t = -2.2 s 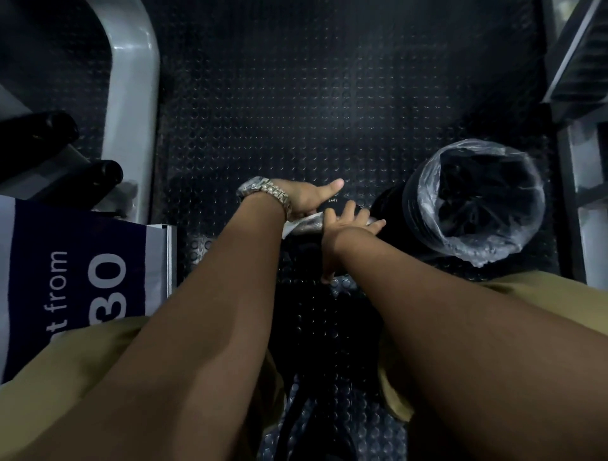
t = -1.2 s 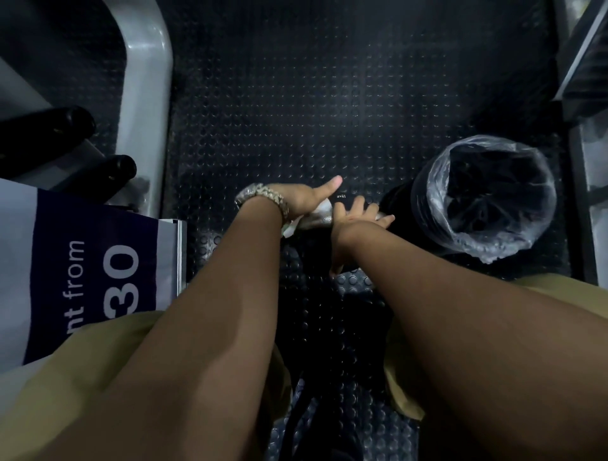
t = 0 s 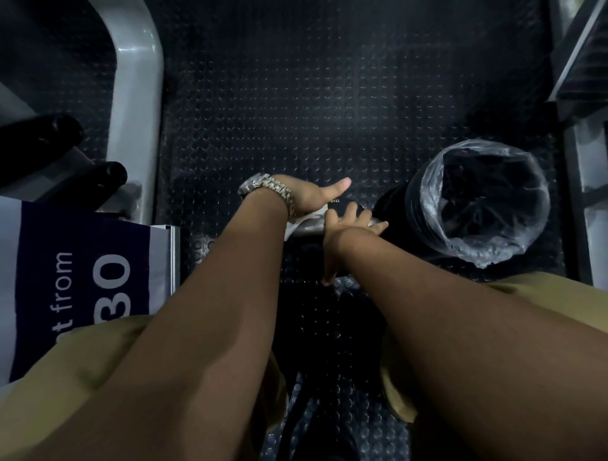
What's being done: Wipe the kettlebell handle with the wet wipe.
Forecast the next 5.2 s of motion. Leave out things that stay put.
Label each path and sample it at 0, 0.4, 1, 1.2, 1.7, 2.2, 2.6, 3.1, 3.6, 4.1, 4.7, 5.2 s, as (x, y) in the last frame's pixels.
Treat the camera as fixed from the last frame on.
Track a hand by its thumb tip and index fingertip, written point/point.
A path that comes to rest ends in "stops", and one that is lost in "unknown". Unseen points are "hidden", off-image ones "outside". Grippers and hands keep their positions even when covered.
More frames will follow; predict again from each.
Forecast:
white wet wipe: (304, 220) (298, 222) (302, 216) (292, 246) (291, 244) (295, 234) (310, 238) (309, 238) (311, 240) (313, 241) (302, 237) (302, 237)
left hand: (356, 180)/(315, 206) (341, 182)/(314, 223) (347, 171)/(309, 220) (332, 198)/(313, 231) (340, 186)/(316, 224) (262, 191)/(311, 213) (265, 192)/(311, 221) (271, 188)/(316, 221) (272, 184)/(307, 223) (284, 183)/(315, 224) (293, 183)/(320, 234) (285, 187)/(325, 225)

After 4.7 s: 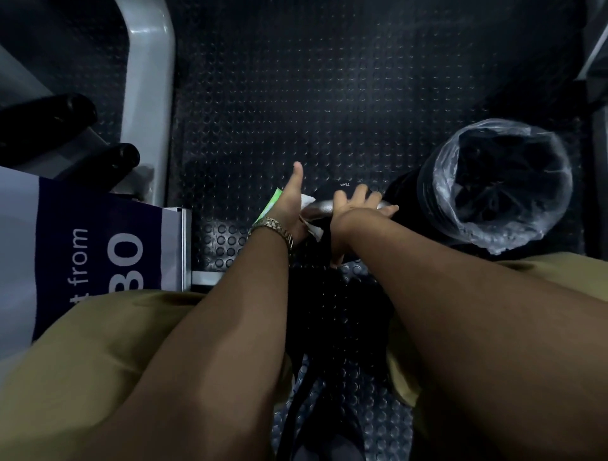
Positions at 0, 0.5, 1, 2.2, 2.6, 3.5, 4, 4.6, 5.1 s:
white wet wipe: (310, 219) (311, 220) (320, 222) (293, 202) (295, 200) (321, 230) (316, 230) (316, 236) (290, 206)
left hand: (302, 164)/(328, 216) (294, 168)/(334, 208) (289, 162)/(321, 206) (305, 161)/(318, 201) (310, 158)/(324, 198) (307, 158)/(327, 202) (303, 166)/(329, 216) (309, 161)/(326, 199) (296, 159)/(325, 202)
right hand: (331, 269)/(343, 202) (332, 266)/(344, 203) (333, 267)/(344, 200) (331, 262)/(341, 198) (329, 255)/(342, 198) (334, 264)/(343, 198) stops

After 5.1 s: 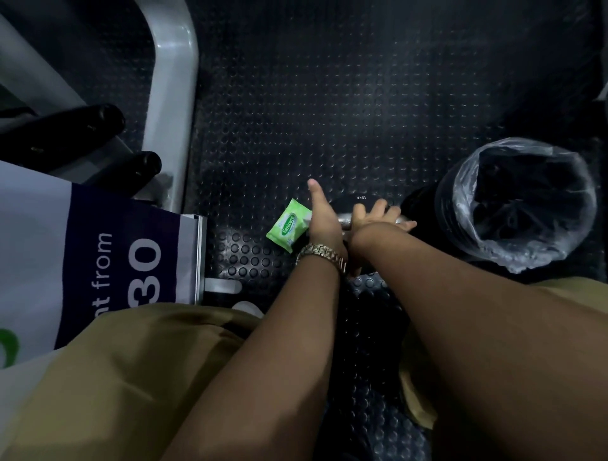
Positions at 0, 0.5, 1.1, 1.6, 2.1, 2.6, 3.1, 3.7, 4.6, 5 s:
white wet wipe: (309, 218) (340, 234) (343, 232) (339, 233) (341, 233) (337, 232) (338, 233) (336, 233) (339, 234) (314, 222)
left hand: (318, 172)/(343, 214) (308, 170)/(327, 210) (313, 171)/(336, 207) (318, 172)/(353, 217) (314, 173)/(356, 218) (313, 172)/(355, 216) (322, 170)/(351, 221) (313, 170)/(354, 218) (319, 171)/(358, 215) (334, 168)/(343, 217)
right hand: (349, 278)/(361, 214) (350, 276)/(362, 212) (348, 265)/(360, 210) (349, 278)/(361, 210) (348, 278)/(361, 210) (350, 279)/(363, 210) (350, 279)/(363, 209) (351, 280)/(363, 209) (348, 279)/(362, 208) (347, 273)/(360, 209)

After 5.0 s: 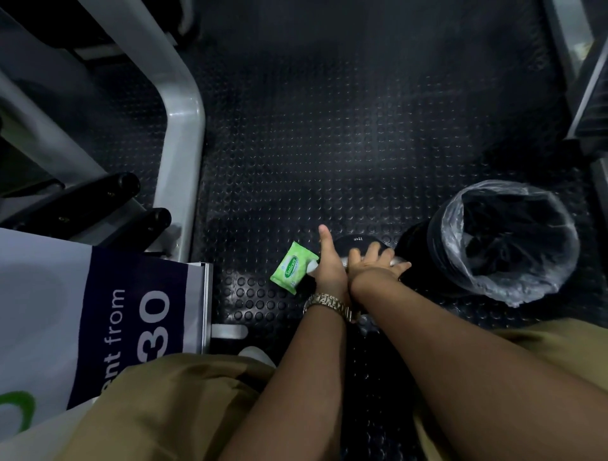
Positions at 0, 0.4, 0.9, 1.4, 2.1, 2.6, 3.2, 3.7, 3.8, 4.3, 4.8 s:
white wet wipe: (313, 267) (337, 276) (310, 269) (311, 267) (326, 273) (337, 278) (336, 278) (329, 281) (327, 283) (329, 259) (348, 287)
left hand: (327, 220)/(341, 259) (315, 219)/(351, 261) (316, 218)/(359, 257) (319, 216)/(353, 259) (307, 225)/(355, 256) (310, 229)/(359, 260) (310, 229)/(349, 258) (314, 270)/(315, 281) (311, 265)/(309, 277) (327, 241)/(323, 246) (332, 269)/(338, 255)
right hand: (348, 315)/(357, 251) (350, 321)/(359, 251) (351, 319)/(358, 251) (351, 319)/(357, 252) (355, 318)/(359, 250) (352, 320)/(359, 249) (353, 321)/(359, 249) (350, 316)/(360, 255) (352, 315)/(359, 259) (335, 255)/(342, 252) (364, 276)/(363, 281)

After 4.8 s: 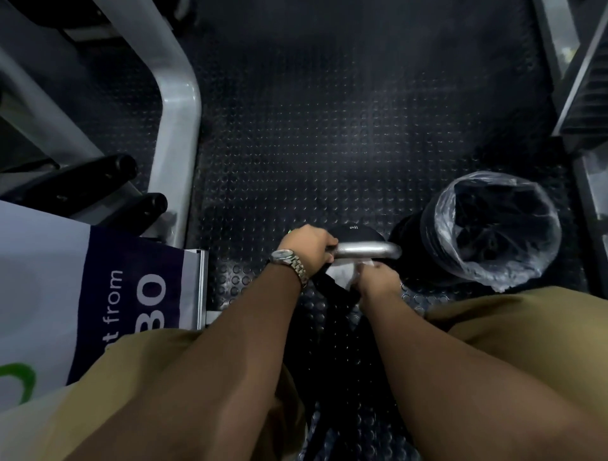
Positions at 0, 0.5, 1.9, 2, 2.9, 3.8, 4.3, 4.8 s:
white wet wipe: (344, 273) (332, 266) (330, 277) (329, 274) (330, 272) (333, 269) (327, 275) (327, 273)
left hand: (330, 254)/(335, 240) (331, 252)/(329, 249) (327, 252)/(328, 247) (327, 252)/(327, 248) (332, 259)/(328, 250) (331, 260)/(328, 252) (331, 258)/(328, 250) (334, 262)/(331, 246)
right hand: (359, 262)/(358, 267) (328, 265)/(320, 271) (332, 273)/(328, 259) (328, 271)/(325, 261) (331, 270)/(327, 263) (339, 276)/(331, 262) (334, 277)/(326, 266) (326, 278)/(320, 271)

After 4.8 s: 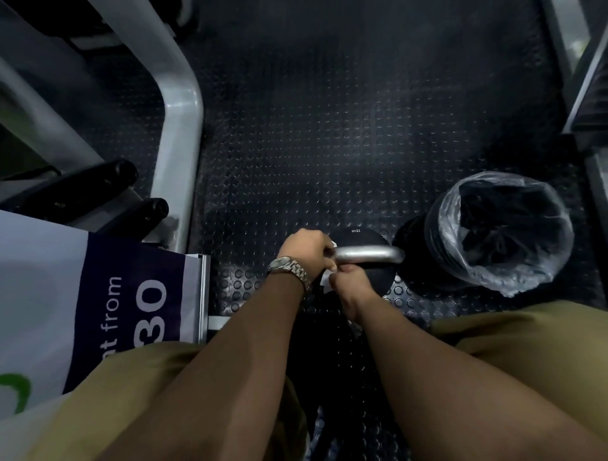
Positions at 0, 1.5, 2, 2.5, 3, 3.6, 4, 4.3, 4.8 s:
white wet wipe: (328, 278) (328, 272) (327, 285) (369, 261) (350, 253) (369, 255) (364, 253) (358, 250) (359, 252)
left hand: (334, 267)/(331, 250) (326, 266)/(324, 254) (326, 267)/(324, 250) (329, 270)/(325, 250) (325, 256)/(322, 262) (334, 264)/(331, 249) (334, 259)/(331, 254) (327, 254)/(323, 262) (332, 256)/(329, 260)
right hand: (328, 283)/(320, 276) (320, 278)/(315, 268) (336, 289)/(336, 283) (379, 253)/(374, 254) (347, 283)/(332, 244) (353, 298)/(361, 250) (349, 300)/(354, 248) (338, 293)/(341, 244) (329, 301)/(342, 246)

